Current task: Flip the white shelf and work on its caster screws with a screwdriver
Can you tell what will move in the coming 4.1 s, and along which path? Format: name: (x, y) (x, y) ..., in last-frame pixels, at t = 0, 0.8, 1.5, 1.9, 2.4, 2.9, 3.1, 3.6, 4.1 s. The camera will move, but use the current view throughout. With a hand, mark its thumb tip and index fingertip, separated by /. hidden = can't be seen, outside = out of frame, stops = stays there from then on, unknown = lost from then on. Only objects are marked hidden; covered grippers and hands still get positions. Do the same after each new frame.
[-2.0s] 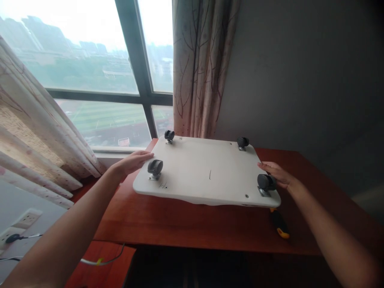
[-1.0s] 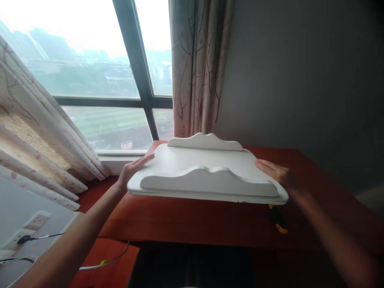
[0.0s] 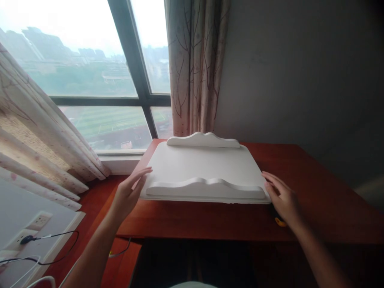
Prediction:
white shelf with casters: (205, 168) (204, 167) (199, 168) (195, 169) (194, 170) (196, 169) (202, 168) (210, 161) (229, 153)
yellow and black screwdriver: (278, 220) (277, 205) (234, 170) (220, 165) (221, 167) (278, 151) stops
left hand: (146, 178)/(150, 171) (152, 189)/(157, 183) (152, 189)/(157, 184) (152, 189)/(157, 185) (152, 189)/(157, 185) (152, 189)/(157, 185) (153, 189)/(158, 184) (165, 179)/(169, 176) (196, 166)/(198, 163)
right hand: (266, 183)/(260, 175) (271, 203)/(272, 193) (239, 171)/(232, 165) (223, 166)/(217, 161) (225, 166)/(221, 158) (247, 196)/(244, 183) (242, 209)/(239, 194) (239, 193)/(244, 176) (259, 180)/(263, 164)

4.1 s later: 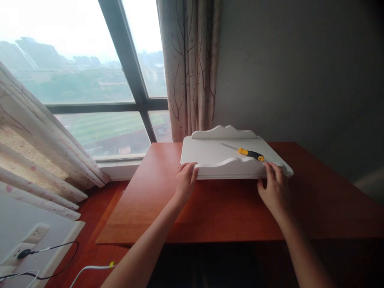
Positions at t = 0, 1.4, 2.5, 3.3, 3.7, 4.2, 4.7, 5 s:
white shelf with casters: (230, 154) (267, 152) stops
left hand: (197, 168)/(199, 165) (210, 164)/(213, 161) (201, 181)/(201, 185) stops
right hand: (261, 178)/(264, 162) (270, 174)/(264, 177) (206, 180)/(207, 187) stops

